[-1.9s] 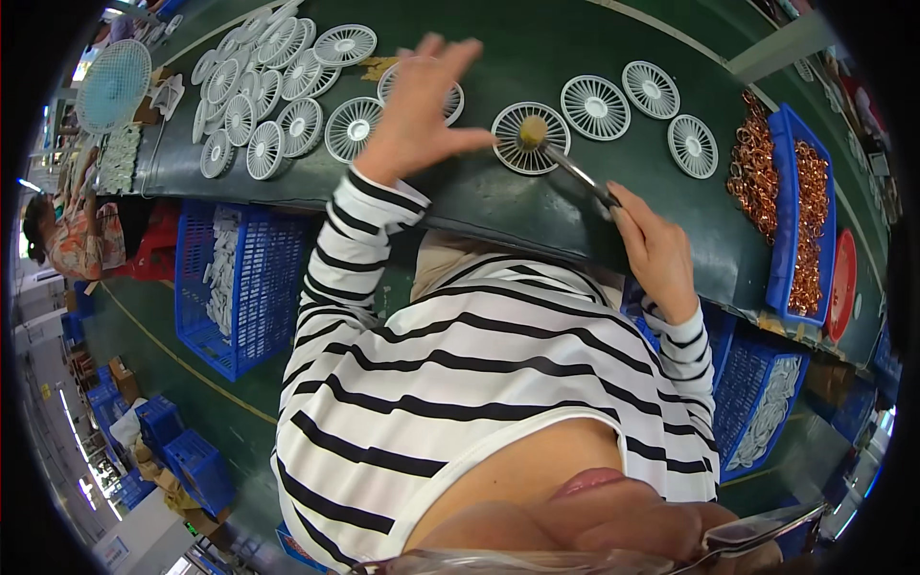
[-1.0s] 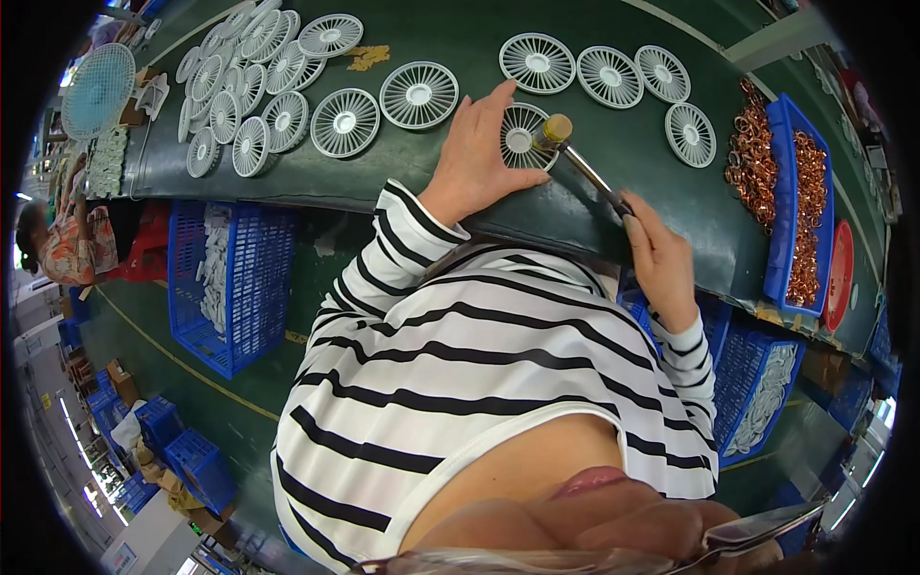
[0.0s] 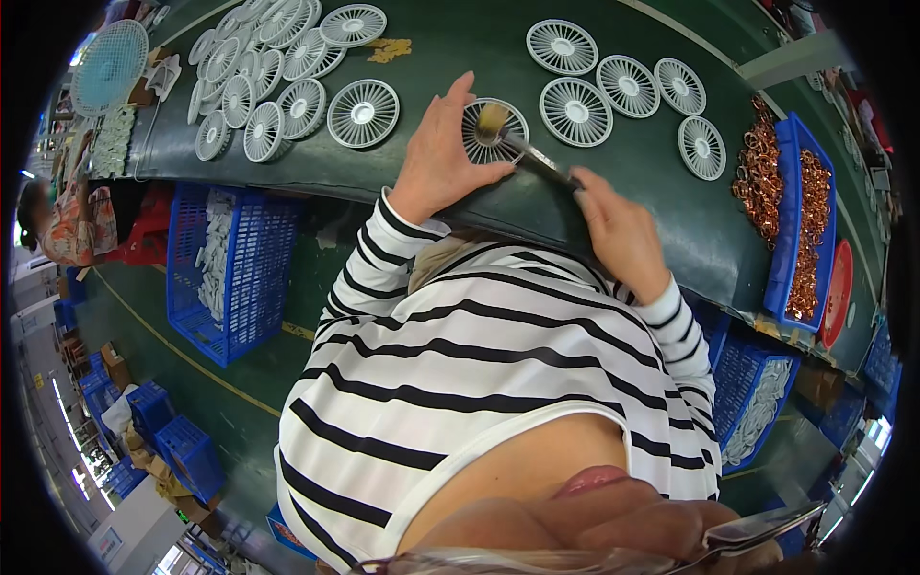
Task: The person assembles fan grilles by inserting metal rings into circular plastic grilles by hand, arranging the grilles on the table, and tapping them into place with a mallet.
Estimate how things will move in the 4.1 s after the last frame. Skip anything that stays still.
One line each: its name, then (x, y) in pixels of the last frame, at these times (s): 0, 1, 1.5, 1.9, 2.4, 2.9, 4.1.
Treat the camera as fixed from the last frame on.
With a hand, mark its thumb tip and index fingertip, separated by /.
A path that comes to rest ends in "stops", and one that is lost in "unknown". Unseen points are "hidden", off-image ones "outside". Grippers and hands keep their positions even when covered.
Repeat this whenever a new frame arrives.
yellow-headed mallet: (546, 162) (492, 141) (655, 169) (638, 26) (630, 27) (639, 94) (639, 94)
white round fan grille: (701, 148) (701, 148) (701, 148) (675, 37) outside outside outside
white round fan grille: (680, 86) (680, 86) (680, 86) (720, 53) (718, 34) (721, 39) outside
white round fan grille: (628, 86) (628, 86) (628, 86) (660, 1) outside stops
white round fan grille: (562, 46) (562, 46) (562, 46) outside outside stops
white round fan grille: (576, 111) (576, 111) (576, 111) (629, 8) outside stops
white round fan grille: (493, 132) (512, 87) (512, 87) outside outside stops
white round fan grille: (362, 114) (436, 144) (527, 173) (577, 24) outside stops
left hand: (502, 168)/(467, 76) (463, 171)/(390, 94) (534, 220)/(555, 161) (600, 40)/(607, 15) outside (684, 54)/(705, 36) (300, 116)/(255, 117)
right hand: (597, 198)/(593, 169) (546, 183)/(534, 148) (665, 200)/(684, 198) (650, 54)/(667, 52) (643, 59)/(662, 68) (731, 117)/(738, 121) (716, 110)/(722, 109)

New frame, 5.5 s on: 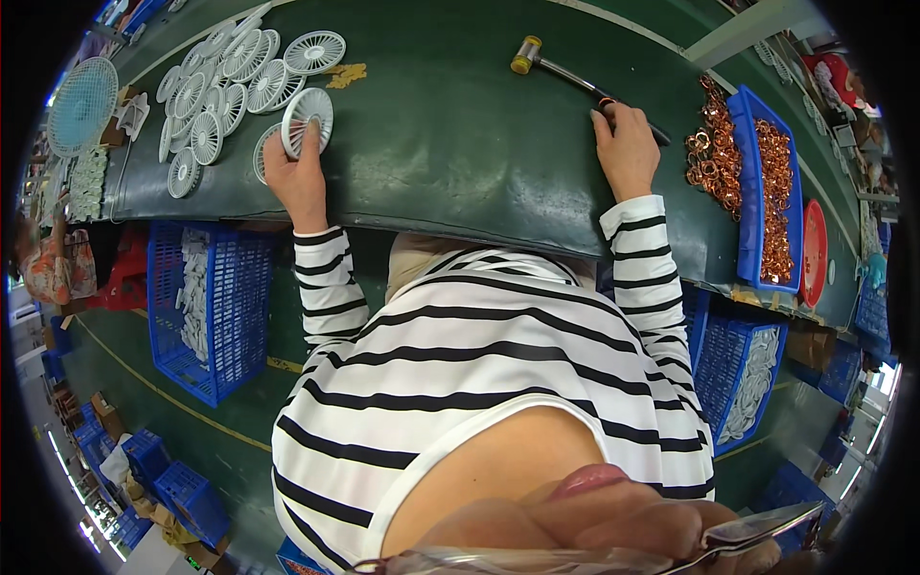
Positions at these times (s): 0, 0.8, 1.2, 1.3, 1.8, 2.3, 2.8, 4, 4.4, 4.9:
white round fan grille: (306, 122) (521, 148) (524, 164) (524, 161) (539, 192) (554, 160) stops
white round fan grille: (277, 152) (277, 152) (277, 152) (277, 152) (277, 152) (277, 152) (287, 145) (546, 165) (546, 206) (491, 131)
copper metal ring: (605, 103) (563, 147) (527, 163) (530, 162) (537, 192) hidden hidden hidden hidden hidden
copper metal ring: hidden hidden hidden hidden hidden hidden (695, 175) (550, 166) (546, 204) hidden
left hand: (314, 125)/(301, 125) (486, 130)/(508, 142) (514, 156)/(510, 138) (511, 155)/(506, 132) (534, 184)/(537, 158) (539, 190)/(563, 156) (328, 146)/(289, 127) (533, 197)/(531, 147) (543, 199)/(544, 163) (492, 160)/(498, 123)
right hand: (600, 111)/(608, 115) (563, 165)/(570, 156) (533, 178)/(536, 170) (532, 175)/(538, 165) (543, 207)/(548, 176) (694, 180)/(704, 171) (685, 178)/(690, 175) (549, 178)/(562, 158) (549, 218)/(550, 190) (677, 160)/(688, 157)

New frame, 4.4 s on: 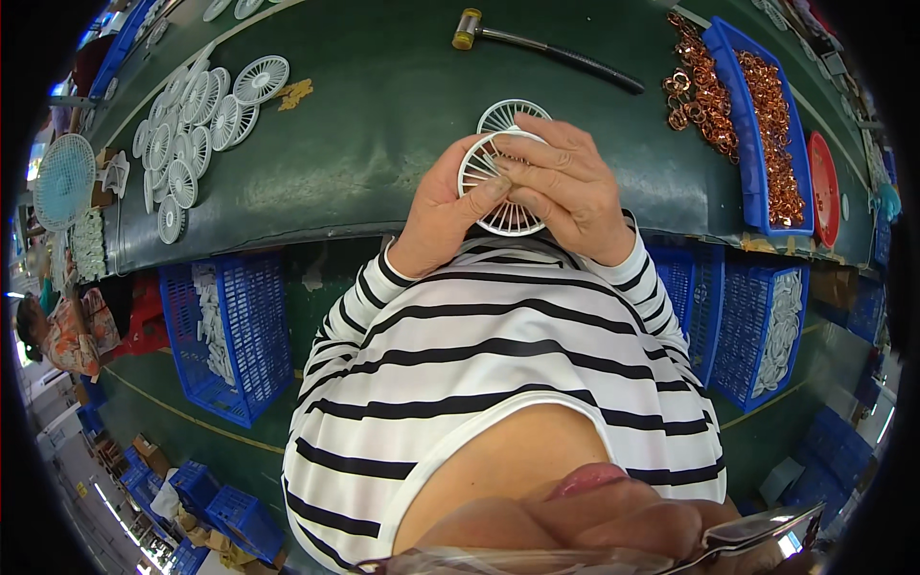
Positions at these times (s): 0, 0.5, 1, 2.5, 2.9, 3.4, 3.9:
white round fan grille: (506, 183) (439, 116) (442, 124) stops
white round fan grille: (260, 79) (260, 79) (260, 85) (519, 130) (548, 182) (597, 150) (602, 156)
copper metal ring: hidden hidden (658, 119) (529, 135) (549, 183) hidden hidden
left hand: (499, 177)/(499, 137) (447, 145)/(443, 107) (305, 63)/(261, 51) (503, 143)/(501, 107) (546, 181)/(546, 137) (603, 190)/(628, 168) (274, 84)/(233, 82)
right hand: (511, 195)/(505, 165) (655, 105)/(666, 100) (668, 115)/(670, 122) (531, 147)/(542, 120) (546, 202)/(547, 171) (675, 121)/(681, 128) (690, 115)/(693, 119)

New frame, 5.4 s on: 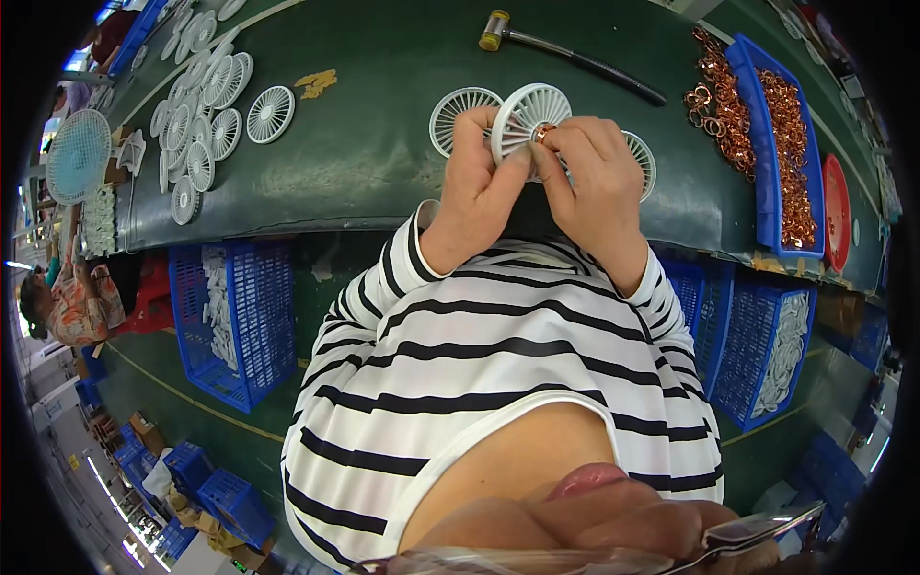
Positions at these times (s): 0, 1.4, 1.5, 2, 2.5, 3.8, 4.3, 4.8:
white round fan grille: (530, 129) (520, 137) (532, 137) (538, 148) (414, 111) (395, 114) stops
white round fan grille: (270, 114) (270, 114) (270, 114) (270, 114) (270, 114) (326, 109) (530, 132) (531, 146)
copper metal ring: (543, 134) (525, 142) (538, 143) (542, 156) hidden hidden hidden hidden
copper metal ring: hidden hidden hidden hidden hidden (670, 129) (544, 136) (534, 149)
left hand: (519, 145)/(508, 125) (512, 143)/(494, 101) (525, 145)/(510, 105) (532, 166)/(517, 120) (425, 125)/(413, 97) (289, 112)/(294, 100) (508, 121)/(511, 106) (520, 139)/(517, 109)
right hand: (541, 150)/(549, 142) (590, 147)/(594, 92) (558, 154)/(559, 98) (548, 154)/(551, 122) (672, 92)/(687, 83) (660, 140)/(671, 135) (545, 155)/(550, 147) (539, 161)/(550, 132)

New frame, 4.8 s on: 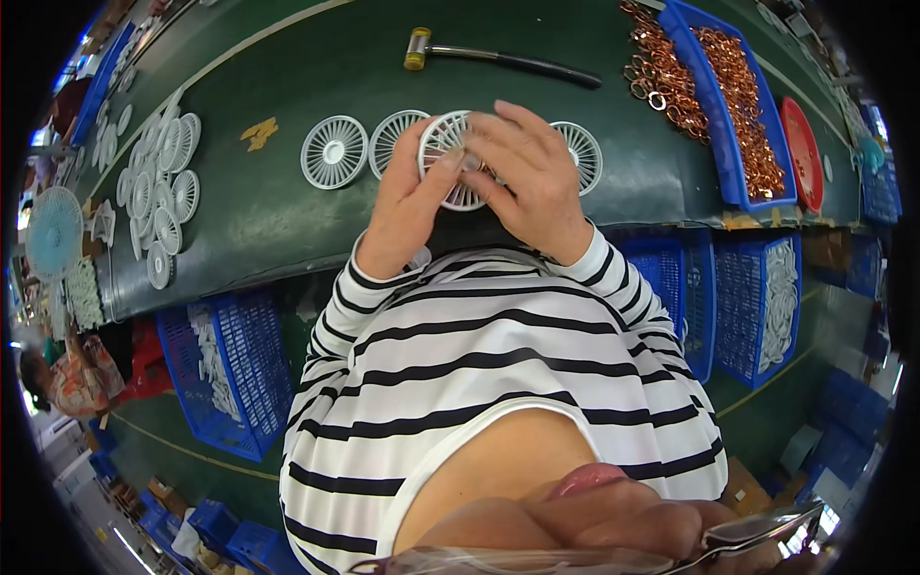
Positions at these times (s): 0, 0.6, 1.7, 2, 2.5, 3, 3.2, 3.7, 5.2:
white round fan grille: (461, 160) (482, 224) (278, 177) stops
white round fan grille: (167, 230) (167, 230) (160, 237) (165, 222) (189, 239) (390, 162) (424, 167) (438, 166) (271, 166)
copper metal ring: (467, 161) (490, 227) hidden hidden hidden hidden hidden hidden hidden
copper metal ring: hidden hidden hidden hidden (631, 100) (475, 163) (446, 163) (443, 163) hidden
left hand: (451, 155)/(446, 124) (480, 222)/(483, 173) (179, 208)/(155, 232) (180, 203)/(152, 230) (184, 230)/(171, 239) (363, 161)/(379, 159) (398, 155)/(417, 149) (433, 188)/(423, 149) (289, 174)/(258, 165)
right hand: (474, 172)/(478, 142) (492, 219)/(455, 201) (647, 86)/(657, 96) (632, 94)/(643, 104) (622, 113)/(631, 110) (475, 183)/(479, 172) (449, 181)/(451, 171) (446, 173)/(446, 152) (600, 75)/(617, 63)

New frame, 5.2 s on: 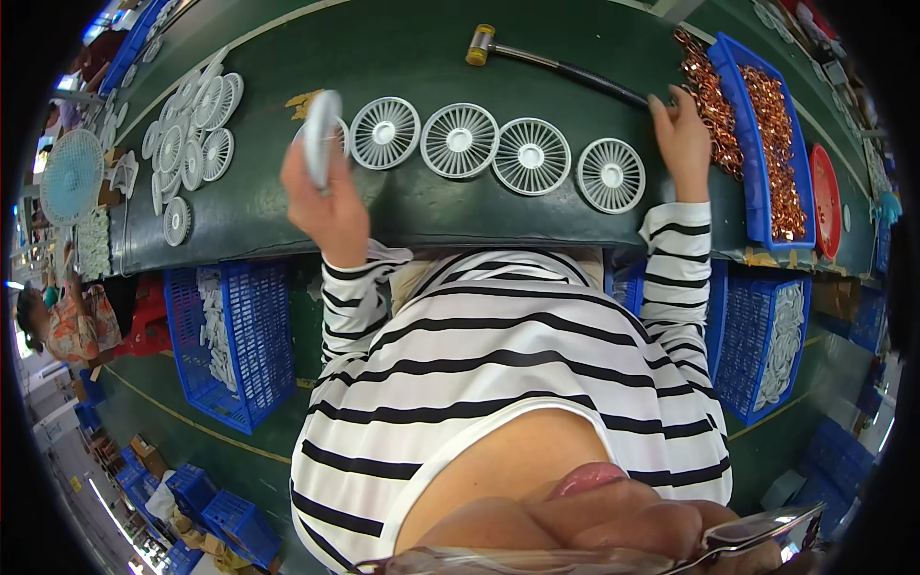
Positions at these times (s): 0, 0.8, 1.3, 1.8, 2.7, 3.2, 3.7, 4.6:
white round fan grille: (322, 138) (299, 159) stops
white round fan grille: (193, 164) (185, 175) (167, 179) (467, 155) (528, 180) (518, 203) (265, 144) (238, 179)
copper metal ring: hidden (682, 113) (652, 114) (531, 163) hidden hidden hidden hidden
left hand: (339, 149)/(308, 134) (206, 163)/(182, 178) (170, 179)/(173, 190) (441, 146)/(455, 134) (496, 176)/(499, 145) (495, 205)/(488, 167) (289, 157)/(261, 147) (319, 176)/(312, 156)
right hand: (650, 100)/(667, 91) (673, 113)/(683, 119) (644, 128)/(652, 124) (530, 183)/(537, 173) (510, 199)/(506, 167) (516, 201)/(512, 148) (573, 168)/(571, 145) (617, 82)/(626, 59)

